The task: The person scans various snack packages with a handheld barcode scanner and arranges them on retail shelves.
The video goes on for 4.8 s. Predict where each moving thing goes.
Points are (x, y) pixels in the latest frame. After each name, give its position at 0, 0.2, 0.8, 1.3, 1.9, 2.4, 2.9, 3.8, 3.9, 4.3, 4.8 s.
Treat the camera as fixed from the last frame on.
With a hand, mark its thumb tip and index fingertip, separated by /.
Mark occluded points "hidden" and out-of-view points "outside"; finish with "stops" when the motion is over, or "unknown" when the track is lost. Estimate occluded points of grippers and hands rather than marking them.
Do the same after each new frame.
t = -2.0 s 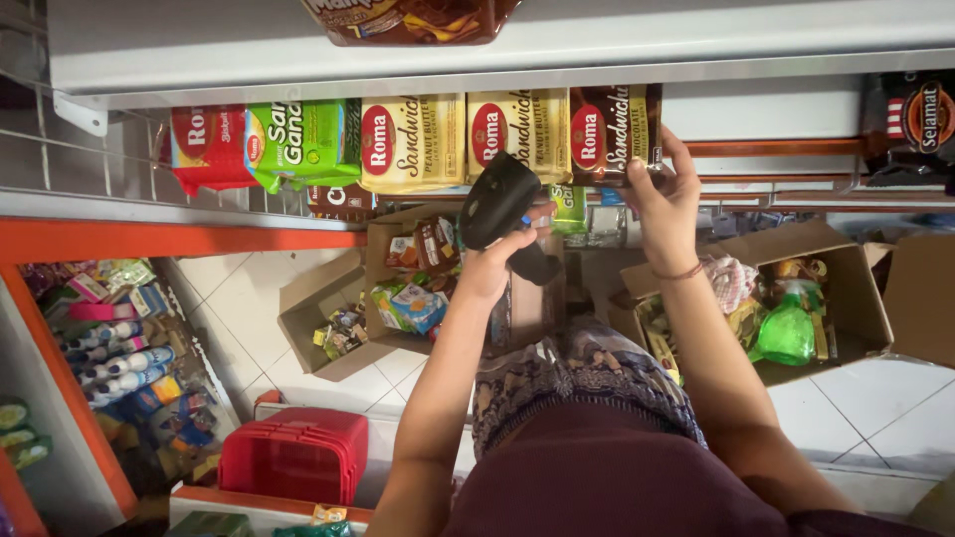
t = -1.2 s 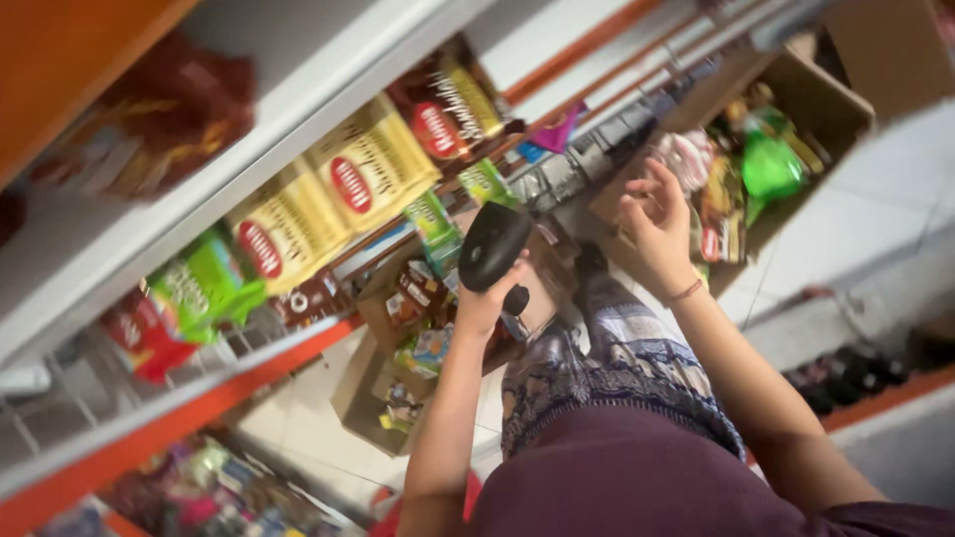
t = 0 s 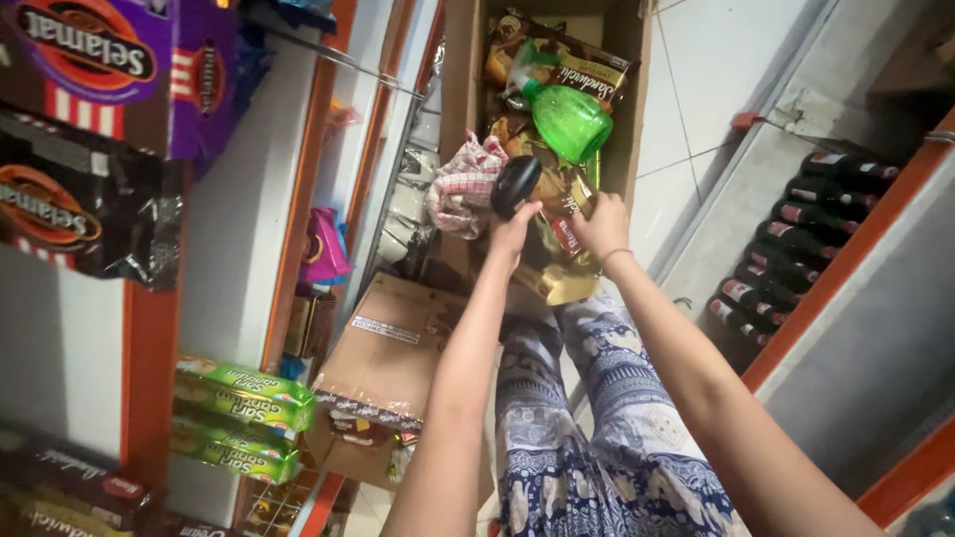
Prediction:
black handheld barcode scanner: (515, 185) (516, 181) (520, 181) (519, 196) (469, 236) (418, 313) (385, 412) (319, 473) (302, 482) outside outside
brown Roma Sandwich chocolate pack: (555, 197) (558, 202) (556, 201) (556, 210) (562, 236) (505, 261) (440, 317) (379, 377) (332, 434) (282, 518) (275, 522)
left hand: (538, 206)/(530, 198) (537, 202)/(531, 197) (541, 203)/(531, 192) (541, 214)/(538, 208) (496, 254)/(503, 210) (461, 338)/(437, 281) (407, 443)/(390, 419) (364, 493)/(331, 459) (352, 511)/(320, 469) outside/(281, 501) outside
right hand: (577, 210)/(599, 192) (574, 212)/(598, 202) (582, 222)/(590, 193) (576, 248)/(588, 228) (615, 304)/(583, 290) (583, 305)/(573, 247) (507, 365)/(499, 302) (450, 431)/(422, 391) (415, 473)/(374, 467) outside outside/(322, 495)

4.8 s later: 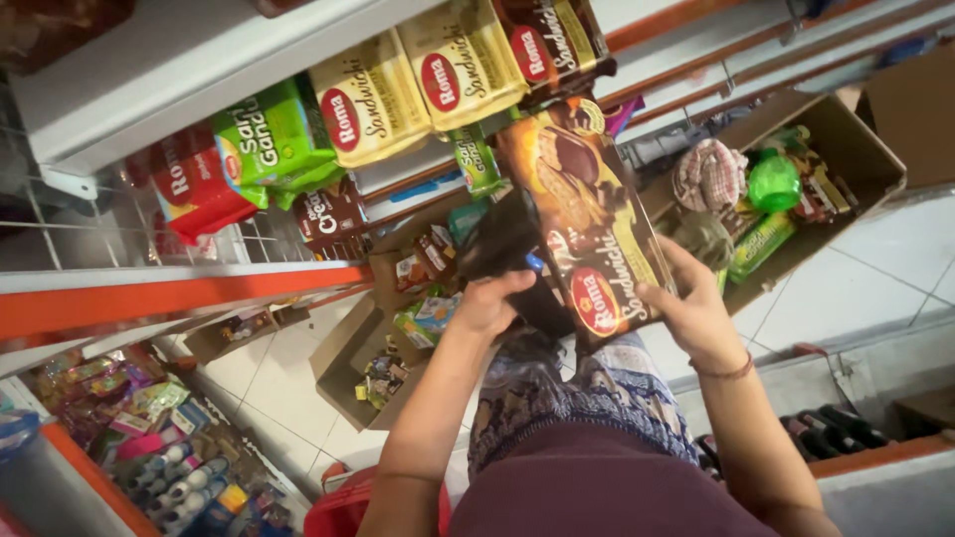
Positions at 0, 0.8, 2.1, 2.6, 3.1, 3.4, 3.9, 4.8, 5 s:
black handheld barcode scanner: (498, 242) (477, 158) (471, 143) (489, 225) (589, 285) (675, 277) (755, 221) (777, 192) (778, 187)
brown Roma Sandwich chocolate pack: (585, 221) (588, 66) (564, 51) (540, 56) stops
left hand: (526, 282)/(536, 226) (519, 179)/(503, 139) (508, 162)/(495, 128) (519, 248)/(517, 230) (605, 309)/(602, 299) (694, 302)/(686, 299) (767, 242)/(758, 241) (788, 211)/(776, 203) (788, 208)/(778, 202)
right hand: (642, 286)/(646, 231) (624, 106)/(634, 58) (604, 69)/(610, 29) (610, 190)/(633, 149) (672, 302)/(687, 282) (764, 303)/(777, 285) (819, 266)/(829, 258) (778, 220)/(789, 225) (787, 215)/(803, 213)

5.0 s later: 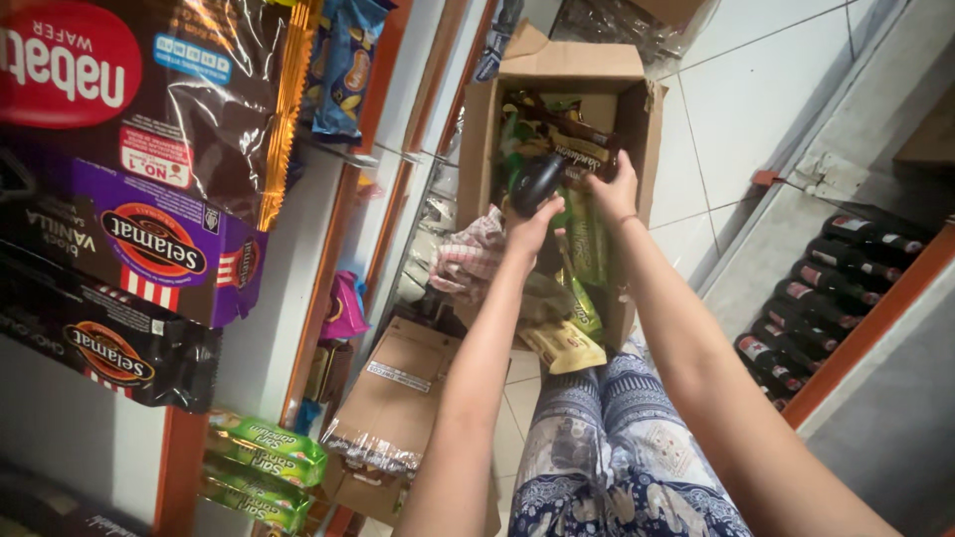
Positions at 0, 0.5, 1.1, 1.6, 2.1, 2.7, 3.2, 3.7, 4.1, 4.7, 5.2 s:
black handheld barcode scanner: (537, 183) (521, 188) (524, 277) (554, 361) (554, 427) (550, 435) (469, 412) (411, 478) outside (315, 506) (293, 446)
brown Roma Sandwich chocolate pack: (575, 145) (590, 202) (594, 303) (625, 331) (611, 351) (607, 358) (539, 478) outside (352, 505) (209, 450) (187, 385)
left hand: (561, 204)/(553, 192) (545, 205)/(551, 188) (549, 306)/(562, 270) (591, 389)/(574, 342) (583, 461)/(565, 438) (579, 469)/(567, 449) (509, 439)/(506, 411) (458, 498)/(438, 472) outside (357, 535)/(327, 492) (327, 461)/(301, 427)
right hand: (589, 173)/(607, 152) (622, 260)/(635, 237) (656, 355)/(643, 344) (699, 358)/(719, 294) (687, 373)/(701, 315) (684, 374)/(703, 319) (609, 503)/(588, 522) outside (470, 495)/(436, 433) (344, 393)/(296, 352) (293, 323)/(270, 291)

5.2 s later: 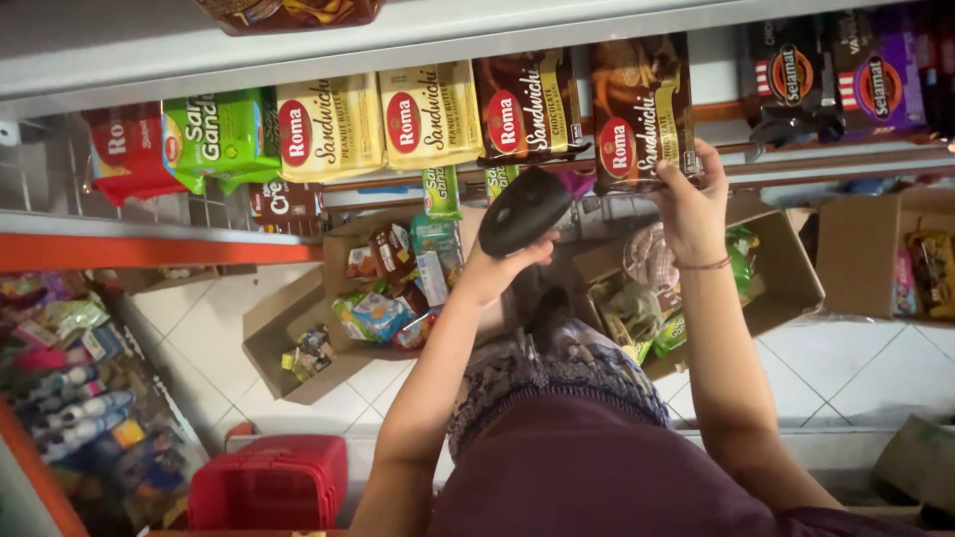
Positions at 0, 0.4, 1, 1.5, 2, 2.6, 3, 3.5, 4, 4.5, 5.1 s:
black handheld barcode scanner: (524, 213) (526, 208) (538, 216) (500, 246) (517, 309) (641, 318) (644, 309) (651, 302) (604, 307) (632, 267) (638, 266)
brown Roma Sandwich chocolate pack: (643, 113) (629, 108) (633, 114) (565, 134) stops
yellow Roma Sandwich peanut butter pack: (635, 365) (635, 365) (635, 365) (635, 365) (635, 365) (635, 365) (635, 365) (635, 365) (635, 365) (635, 365) (643, 346)
olive green rag: (634, 310) (634, 310) (634, 310) (634, 310) (634, 310) (634, 310) (647, 313) (659, 315) (668, 317) (680, 283) (673, 286)
left hand: (548, 248)/(544, 211) (553, 239)/(545, 196) (569, 249)/(552, 208) (524, 275)/(519, 257) (526, 338)/(522, 328) (641, 336)/(637, 323) (642, 329)/(639, 305) (651, 321)/(651, 300) (602, 332)/(594, 311) (636, 285)/(634, 281) (641, 282)/(642, 281)
right hand: (662, 164)/(681, 138) (662, 138)/(665, 118) (658, 141)/(660, 120) (636, 212)/(648, 194) (608, 370)/(613, 358) (642, 355)/(649, 349) (631, 321)/(642, 315) (622, 311)/(638, 313) (647, 304)/(650, 299) (677, 297)/(667, 293) (632, 358)/(645, 343)

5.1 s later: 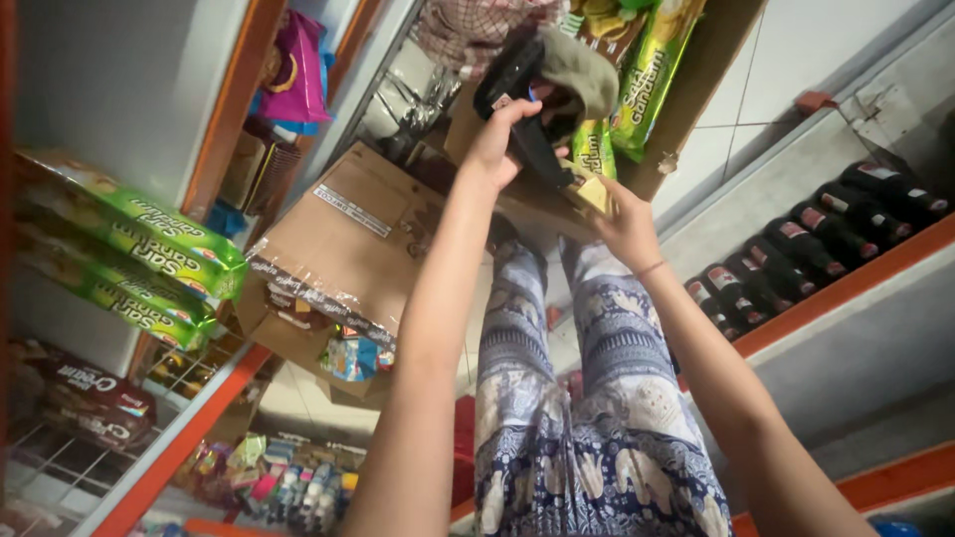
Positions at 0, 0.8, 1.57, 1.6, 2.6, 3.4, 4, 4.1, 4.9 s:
black handheld barcode scanner: (513, 82) (553, 167) (407, 362) (398, 370) (483, 505) (394, 486) (251, 533) outside (172, 487)
yellow Roma Sandwich peanut butter pack: (586, 191) (619, 176) (498, 343) (488, 343) (534, 404) (438, 516) (246, 500) (202, 486) (59, 461)
olive green rag: (576, 72) (628, 136) stops
left hand: (530, 104)/(538, 92) (578, 199)/(585, 167) (444, 402)/(449, 327) (440, 411)/(438, 334) (512, 527)/(492, 507) (444, 513)/(415, 465) outside/(258, 510) outside/(227, 523) (216, 500)/(172, 473)
right hand: (586, 210)/(596, 174) (625, 213)/(646, 192) (580, 414)/(603, 383) (581, 413)/(613, 363) (642, 454)/(664, 387) outside (366, 527)/(295, 486) (333, 510)/(271, 471) (171, 462)/(108, 427)

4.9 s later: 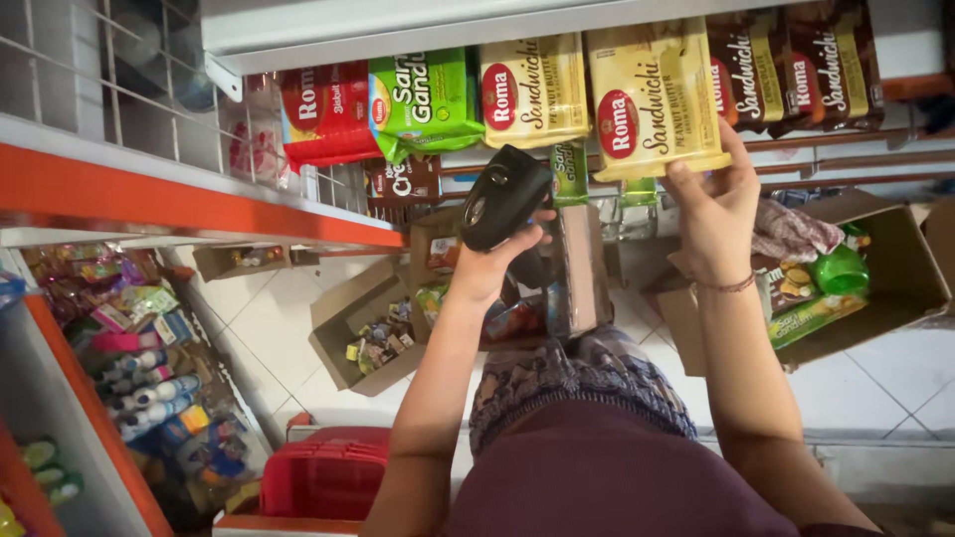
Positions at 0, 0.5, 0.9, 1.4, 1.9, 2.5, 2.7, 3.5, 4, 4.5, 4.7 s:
black handheld barcode scanner: (504, 198) (504, 179) (505, 173) (512, 177) (548, 217) (636, 314) (649, 318) (784, 275) (789, 236) (810, 302) (803, 282)
yellow Roma Sandwich peanut butter pack: (654, 98) (638, 94) (635, 91) (637, 98) (631, 108) (631, 108) (631, 108) hidden hidden hidden hidden
red and white checkered cloth: (791, 233) (791, 233) (791, 233) (791, 233) (791, 233) (791, 233) (791, 233) (791, 233) (788, 202) (812, 262) (794, 253)
olive green rag: (764, 288) (764, 288) (764, 288) (764, 288) (764, 288) (764, 288) (764, 288) (767, 292) (841, 296) outside (905, 276)
left hand: (539, 235)/(531, 188) (541, 213)/(528, 167) (541, 206)/(527, 160) (546, 211)/(534, 165) (574, 251)/(565, 222) (640, 342)/(636, 320) (652, 345)/(646, 332) (784, 298)/(787, 272) (779, 249)/(778, 233) (812, 321)/(791, 285) (816, 309)/(800, 271)
right hand: (669, 167)/(701, 115) (666, 132)/(693, 90) (668, 127)/(687, 84) (670, 136)/(682, 96) (689, 192)/(706, 165) (704, 344)/(706, 336) (723, 356)/(728, 349) (742, 312)/(761, 304) (818, 315)/(827, 315) (937, 324)/outside (881, 293)/(906, 295)

